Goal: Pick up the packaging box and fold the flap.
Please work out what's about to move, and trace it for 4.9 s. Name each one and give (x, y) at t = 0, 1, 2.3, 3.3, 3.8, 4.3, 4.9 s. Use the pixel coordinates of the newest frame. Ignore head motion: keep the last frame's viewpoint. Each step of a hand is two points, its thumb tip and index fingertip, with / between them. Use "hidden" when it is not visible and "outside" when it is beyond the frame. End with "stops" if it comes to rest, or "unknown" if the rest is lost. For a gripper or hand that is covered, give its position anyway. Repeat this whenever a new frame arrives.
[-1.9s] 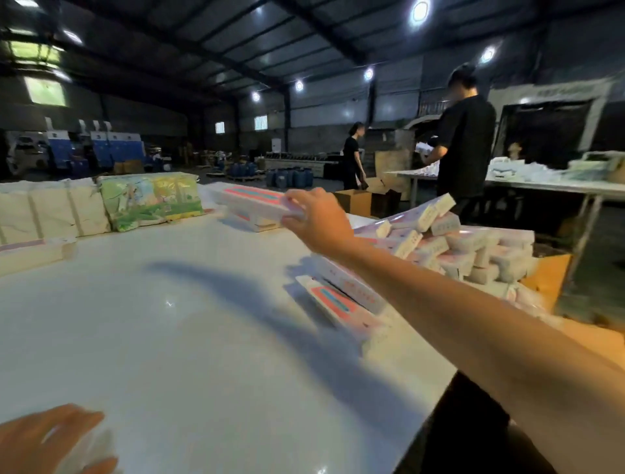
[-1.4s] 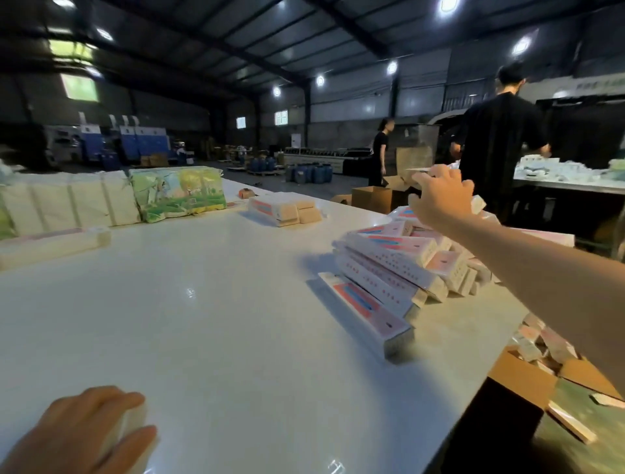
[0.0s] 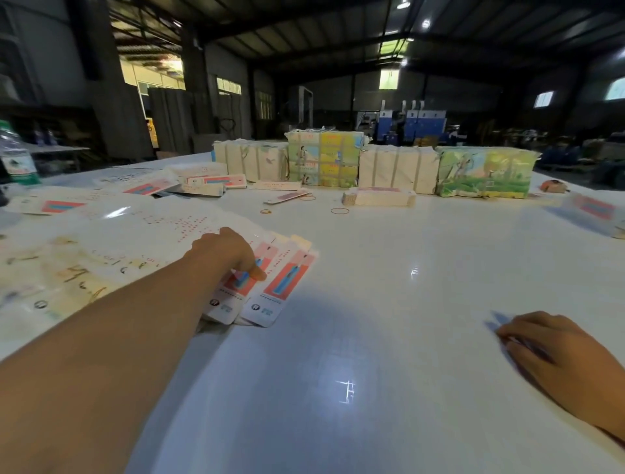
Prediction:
pink and white toothbrush box: (239, 280) (479, 342) (487, 321) (490, 311) (492, 324) (511, 329) (538, 328)
left hand: (264, 280)/(224, 248) (440, 301)/(424, 315) (490, 349)/(445, 278) (487, 327)/(432, 299) (504, 353)/(440, 307) (518, 354)/(444, 318) (565, 365)/(480, 309)
right hand: (517, 355)/(497, 351) (533, 323)/(522, 334) (531, 337)/(510, 314) (547, 305)/(547, 294) (526, 313)/(555, 273) (531, 311)/(518, 317) (557, 296)/(558, 299)

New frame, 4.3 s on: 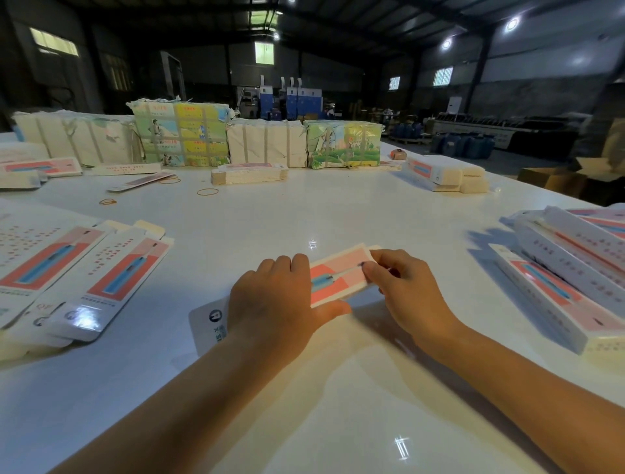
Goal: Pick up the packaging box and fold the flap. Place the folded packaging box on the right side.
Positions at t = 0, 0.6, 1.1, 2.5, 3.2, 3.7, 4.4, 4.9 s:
pink and white toothbrush box: (314, 281) (333, 276) (318, 279) (315, 276) (313, 280) (304, 277) (306, 289) (538, 127)
left hand: (351, 300)/(297, 282) (377, 301)/(323, 266) (350, 297)/(300, 278) (349, 297)/(299, 260) (347, 303)/(298, 266) (333, 296)/(289, 264) (334, 319)/(296, 288) unknown
right hand: (364, 259)/(353, 267) (375, 242)/(376, 244) (383, 231)/(347, 253) (369, 249)/(372, 241) (366, 255)/(364, 254) (372, 258)/(369, 236) (335, 314)/(322, 253) (564, 147)/(570, 124)

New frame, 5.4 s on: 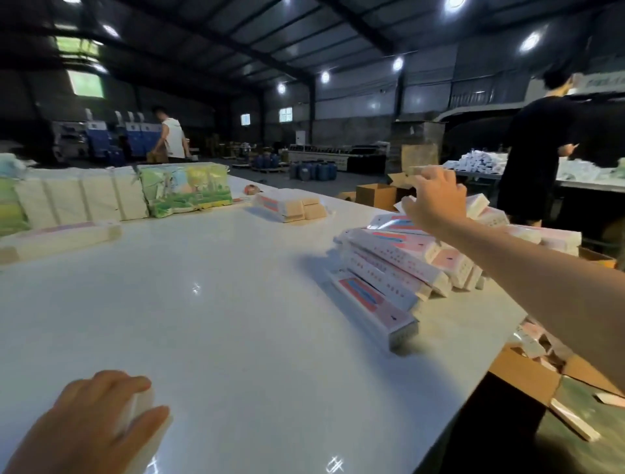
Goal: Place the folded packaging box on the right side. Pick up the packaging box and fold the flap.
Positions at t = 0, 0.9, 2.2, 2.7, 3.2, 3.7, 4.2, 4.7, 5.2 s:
pink and white toothbrush box: hidden outside outside (62, 404) (17, 443) outside outside outside (39, 433)
left hand: (160, 419)/(158, 396) outside (4, 391)/(64, 309) (126, 416)/(135, 360) (135, 413)/(72, 342) (127, 422)/(79, 346) (124, 394)/(82, 389) (122, 405)/(69, 374) (137, 407)/(65, 414)
right hand: (408, 195)/(409, 178) (216, 368)/(184, 381) (187, 368)/(179, 370) (215, 302)/(194, 314) (167, 344)/(167, 326) (161, 375)/(145, 353) (164, 356)/(164, 363) (175, 331)/(145, 340) (179, 339)/(170, 314)

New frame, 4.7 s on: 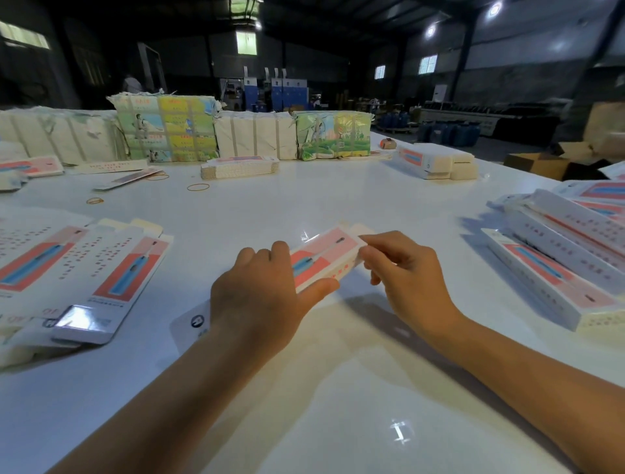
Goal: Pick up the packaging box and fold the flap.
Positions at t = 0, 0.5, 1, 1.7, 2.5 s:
pink and white toothbrush box: (298, 268) (310, 278) (310, 267) (310, 280) (312, 276)
left hand: (334, 287)/(285, 257) (336, 294)/(283, 283) (342, 278)/(289, 273) (346, 295)/(298, 261) (337, 298)/(289, 271)
right hand: (363, 245)/(353, 241) (357, 255)/(350, 233) (357, 238)/(377, 205) (369, 233)/(346, 253) (369, 259)/(349, 244)

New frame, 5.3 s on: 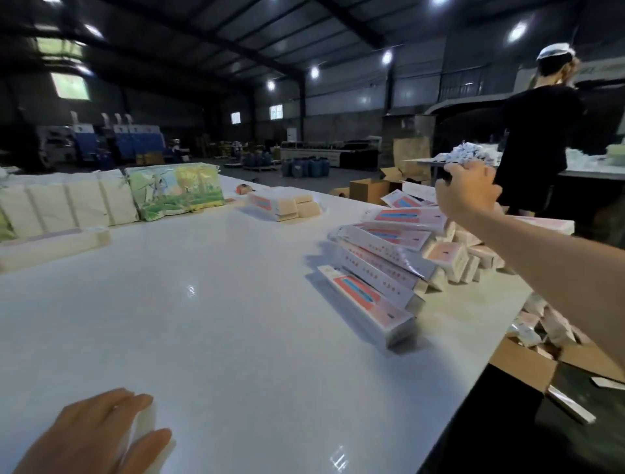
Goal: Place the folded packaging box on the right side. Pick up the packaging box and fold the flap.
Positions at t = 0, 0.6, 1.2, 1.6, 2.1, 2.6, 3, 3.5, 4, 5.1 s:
left hand: (190, 417)/(185, 410) (164, 429)/(150, 401) outside outside outside (48, 426)/(33, 448) (148, 469)/(91, 372) (125, 458)/(89, 387) (132, 427)/(74, 410) (159, 433)/(113, 393)
right hand: (447, 181)/(447, 175) (193, 383)/(180, 384) (201, 398)/(171, 412) (196, 399)/(171, 417) (183, 386)/(169, 395) (209, 328)/(186, 350) (186, 357)/(175, 377) (167, 377)/(157, 382) (160, 365)/(142, 362) (167, 372)/(158, 359)

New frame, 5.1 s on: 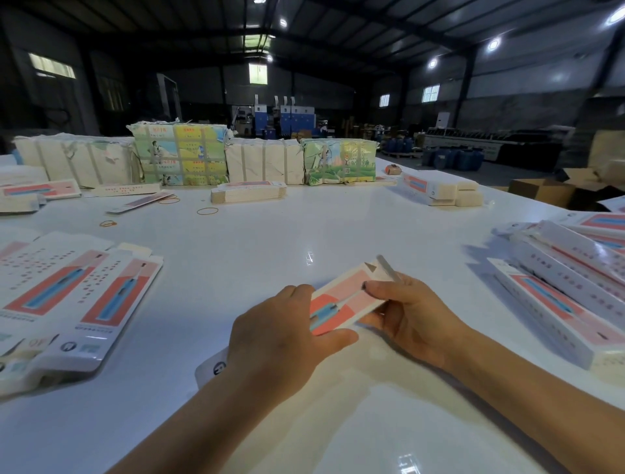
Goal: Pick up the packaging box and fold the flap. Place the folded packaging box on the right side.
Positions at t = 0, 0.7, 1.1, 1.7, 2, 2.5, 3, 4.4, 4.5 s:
pink and white toothbrush box: (316, 315) (316, 313) (318, 314) (305, 308) (310, 322) (486, 173) outside hidden hidden
left hand: (360, 330)/(320, 291) (359, 329)/(320, 291) (357, 326)/(318, 286) (343, 318)/(303, 286) (350, 337)/(319, 282) (359, 329)/(340, 322) (358, 325)/(332, 330) (144, 319)/(74, 300) (144, 321)/(72, 298)
right hand: (363, 289)/(352, 279) (376, 271)/(349, 271) (365, 282)/(356, 301) (367, 283)/(364, 260) (336, 334)/(321, 277) (520, 185)/(524, 165) (622, 196)/(616, 178) (354, 312)/(343, 314) (354, 311)/(343, 314)

